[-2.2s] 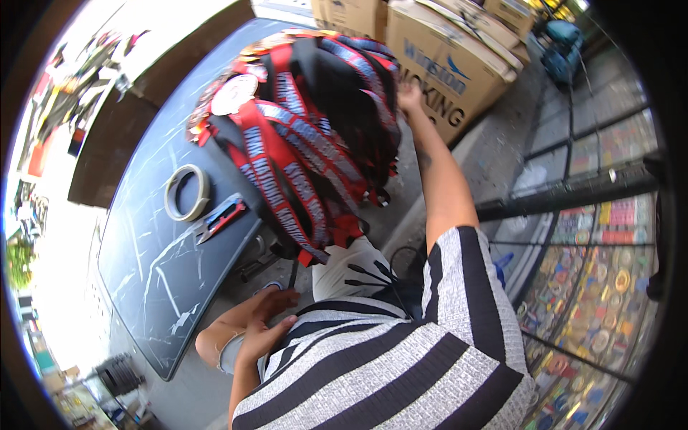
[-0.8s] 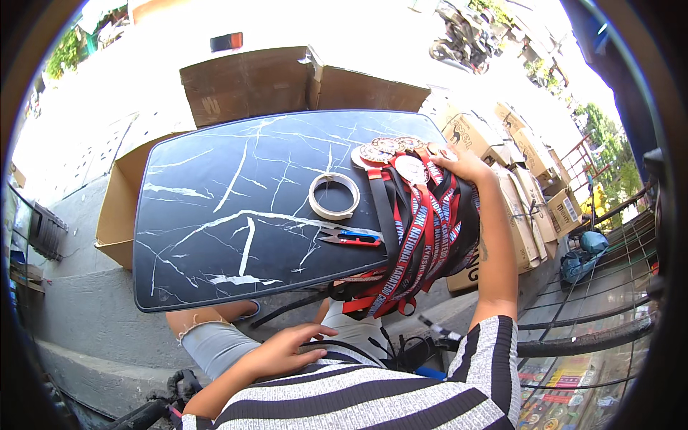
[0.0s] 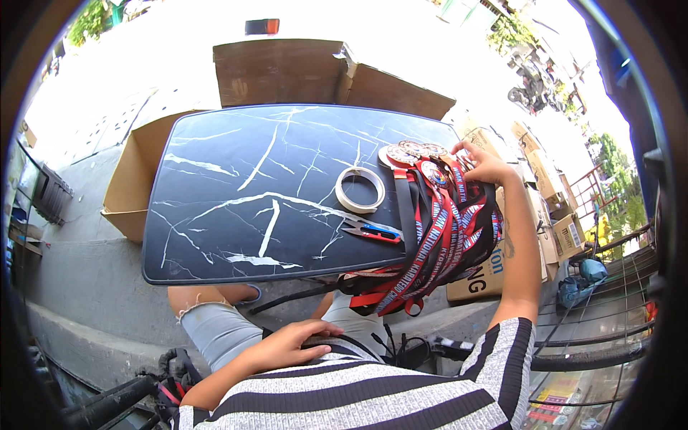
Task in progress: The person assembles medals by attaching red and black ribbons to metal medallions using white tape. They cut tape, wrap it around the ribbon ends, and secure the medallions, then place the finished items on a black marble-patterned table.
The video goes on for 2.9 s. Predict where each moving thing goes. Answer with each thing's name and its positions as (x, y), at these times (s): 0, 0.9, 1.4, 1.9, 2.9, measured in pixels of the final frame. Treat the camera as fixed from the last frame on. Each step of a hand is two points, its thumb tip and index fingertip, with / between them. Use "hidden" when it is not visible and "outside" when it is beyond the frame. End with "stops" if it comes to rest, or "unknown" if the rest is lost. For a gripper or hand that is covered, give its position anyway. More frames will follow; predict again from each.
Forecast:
medal with red and black ribbon: (464, 161) (320, 239) (242, 175) (249, 186) (217, 364)
left hand: (330, 350)/(341, 332) (383, 315)/(370, 267) (305, 349)/(302, 325) (246, 334)/(227, 294) (161, 333)/(231, 298)
right hand: (463, 179)/(455, 154) (332, 263)/(331, 206) (255, 173)/(271, 142) (262, 179)/(274, 151) (255, 366)/(248, 365)

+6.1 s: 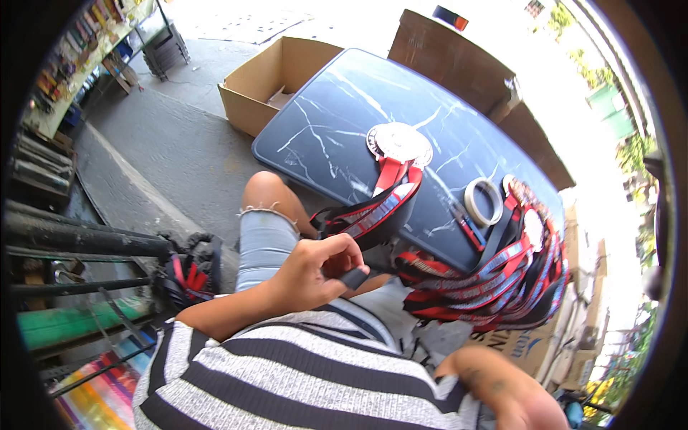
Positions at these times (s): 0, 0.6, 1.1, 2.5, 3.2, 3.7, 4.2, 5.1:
medal with red and black ribbon: (400, 143) (400, 143) (400, 139) (365, 287) hidden hidden hidden hidden
medal with red and black ribbon: hidden hidden hidden (407, 144) (407, 144) (407, 144) (407, 144) (407, 130)
left hand: (358, 276)/(355, 264) (324, 302)/(327, 306) (330, 303)/(372, 274) (374, 248)/(378, 230) (355, 266)/(367, 230) (363, 271)/(357, 249) (338, 280)/(335, 298) (364, 303)/(397, 273)

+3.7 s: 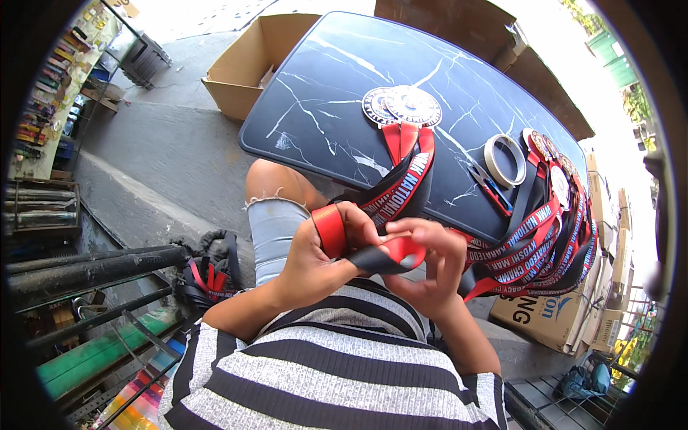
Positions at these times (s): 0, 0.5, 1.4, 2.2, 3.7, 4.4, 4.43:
medal with red and black ribbon: (411, 104) (411, 104) (408, 89) (398, 283) hidden hidden hidden
medal with red and black ribbon: hidden hidden hidden (379, 106) (379, 106) (382, 238) (389, 249)
left hand: (379, 260)/(369, 235) (351, 276)/(352, 293) (385, 295)/(419, 253) (358, 247)/(360, 228) (341, 311)/(410, 307) (341, 251)/(373, 215) (342, 246)/(359, 212)
right hand: (379, 276)/(412, 224) (387, 280)/(386, 273) (398, 101)/(418, 76) (400, 288)/(393, 266) (382, 119)/(406, 97) (395, 249)/(442, 201) (400, 274)/(444, 224)

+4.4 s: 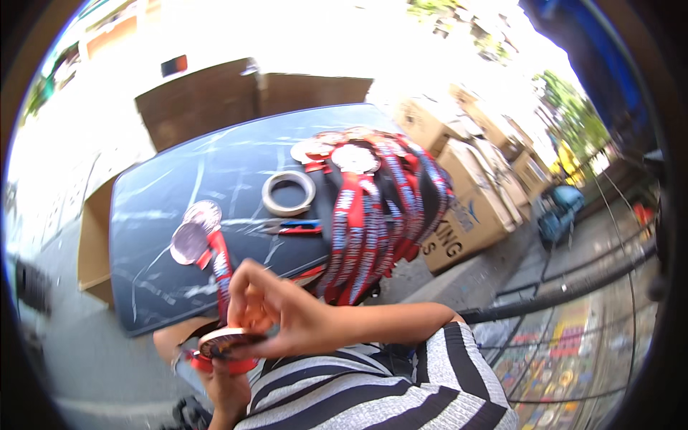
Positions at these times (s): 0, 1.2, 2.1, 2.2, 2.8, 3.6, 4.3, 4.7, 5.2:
medal with red and black ribbon: (189, 243) (189, 243) (189, 243) (189, 243) (194, 236) (249, 362) hidden hidden hidden
left hand: (213, 359)/(214, 327) (215, 359)/(244, 344) (263, 375)/(265, 365) (282, 400)/(279, 386) (245, 378)/(273, 368) (206, 347)/(227, 321) (217, 346)/(233, 330) (231, 351)/(228, 340) (252, 364)/(239, 353)
right hand: (236, 356)/(235, 305) (291, 353)/(281, 333) (267, 366)/(258, 358) (269, 383)/(260, 374) (198, 253)/(198, 213) (265, 349)/(244, 340) (273, 355)/(262, 351) (264, 343)/(260, 345) (286, 378)/(284, 357)

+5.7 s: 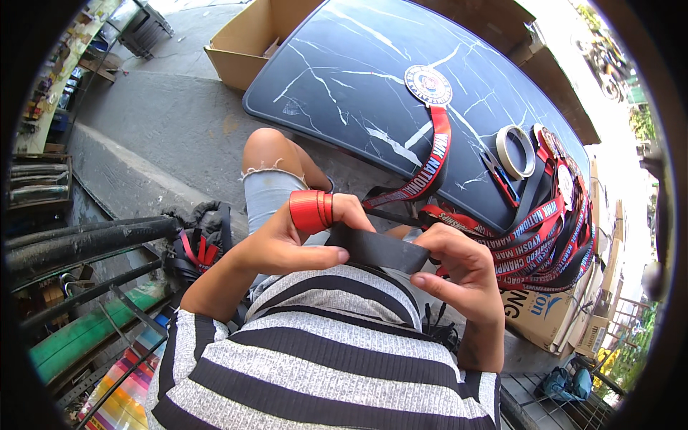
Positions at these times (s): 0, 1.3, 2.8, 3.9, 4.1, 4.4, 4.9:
medal with red and black ribbon: (428, 85) (428, 85) (402, 162) hidden hidden hidden hidden
medal with red and black ribbon: hidden hidden (567, 186) (567, 186) (567, 186) (567, 186) (582, 181)
left hand: (347, 261)/(369, 235) (251, 172)/(347, 170) (372, 223)/(419, 185) (387, 231)/(398, 197) (387, 250)/(406, 196) (380, 286)/(408, 239) (367, 238)/(401, 283)
right hand: (411, 286)/(409, 258) (409, 230)/(404, 184) (410, 175)/(447, 141) (376, 252)/(364, 246) (385, 250)/(381, 241) (428, 244)/(419, 235) (554, 178)/(560, 162)

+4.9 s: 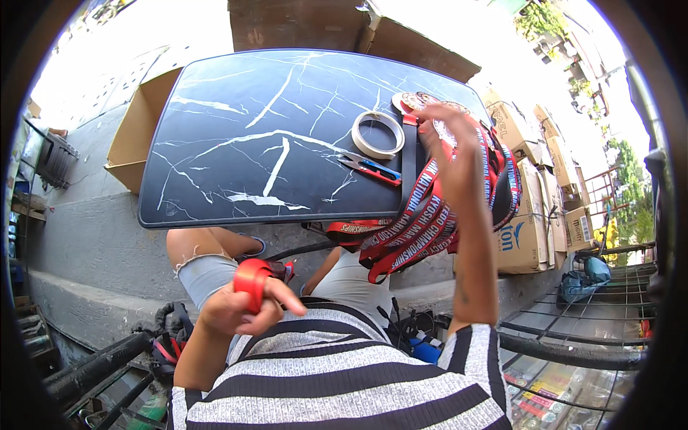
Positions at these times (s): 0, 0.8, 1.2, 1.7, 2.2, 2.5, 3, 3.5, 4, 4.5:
medal with red and black ribbon: (456, 119) (473, 90) (296, 272) hidden hidden hidden hidden hidden hidden hidden
left hand: (245, 292)/(305, 311) (295, 325)/(317, 305) (289, 302)/(307, 261) (282, 266)/(294, 258) (265, 263)/(274, 249) (258, 275)/(269, 254) (273, 263)/(282, 252) (263, 262)/(268, 232) (280, 336)/(304, 343) (310, 317)/(339, 337)
right hand: (418, 138)/(421, 118) (460, 94)/(477, 86) (290, 292)/(326, 258) (343, 285)/(339, 280) (327, 272)/(326, 267) (330, 271)/(328, 261) (287, 282)/(272, 275) (295, 256)/(282, 257) (284, 258)/(280, 243) (409, 93)/(435, 98)

